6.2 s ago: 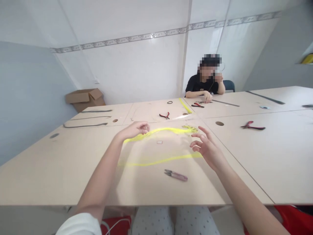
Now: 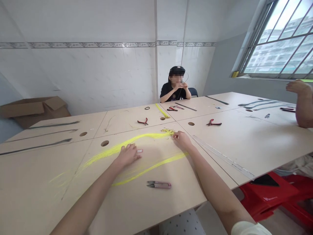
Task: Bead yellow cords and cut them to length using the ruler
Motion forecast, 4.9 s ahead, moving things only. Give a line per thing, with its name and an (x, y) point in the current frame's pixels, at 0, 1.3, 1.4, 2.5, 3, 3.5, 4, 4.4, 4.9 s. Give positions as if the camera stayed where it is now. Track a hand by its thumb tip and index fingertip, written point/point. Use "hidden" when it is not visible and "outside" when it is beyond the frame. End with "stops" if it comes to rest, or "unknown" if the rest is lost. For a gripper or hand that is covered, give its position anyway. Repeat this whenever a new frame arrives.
single thin yellow cord: hidden hidden hidden (171, 133) (175, 124) (189, 109) (211, 95) (181, 100) (140, 120)
left hand: (141, 155)/(139, 150) (151, 152)/(149, 142) (151, 152)/(149, 142) (142, 150)/(139, 138) (137, 147)/(134, 137) (130, 142)/(128, 136) (131, 142)/(128, 136) (138, 127)/(135, 120) (141, 120)/(144, 116)
right hand: (172, 137)/(174, 137) (152, 140)/(153, 139) (152, 140)/(153, 139) (173, 130)/(175, 132) (179, 123)/(178, 125) (193, 108)/(192, 109) (213, 94)/(212, 93) (183, 100)/(183, 99) (146, 118)/(144, 120)

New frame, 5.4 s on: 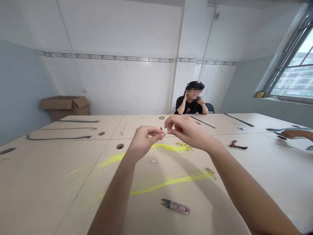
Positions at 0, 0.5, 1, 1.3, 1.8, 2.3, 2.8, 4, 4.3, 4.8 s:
single thin yellow cord: (165, 133) (168, 135) (156, 139) (169, 136) (169, 136) (167, 132) (169, 131) (169, 133) (168, 132) (168, 135)
left hand: (167, 134)/(167, 137) (157, 139)/(155, 142) (125, 141)/(122, 144) (158, 135)/(156, 134) (170, 135)/(171, 140) (163, 128)/(164, 132) (167, 130)/(167, 133) (168, 129)/(167, 134) (166, 129)/(165, 135) (166, 131)/(165, 138)
right hand: (171, 129)/(169, 131) (183, 129)/(184, 128) (192, 134)/(190, 133) (182, 136)/(181, 136) (174, 133)/(171, 137) (171, 131)/(171, 134) (171, 130)/(170, 133) (171, 132)/(171, 135) (172, 130)/(170, 133) (169, 135)/(169, 139)

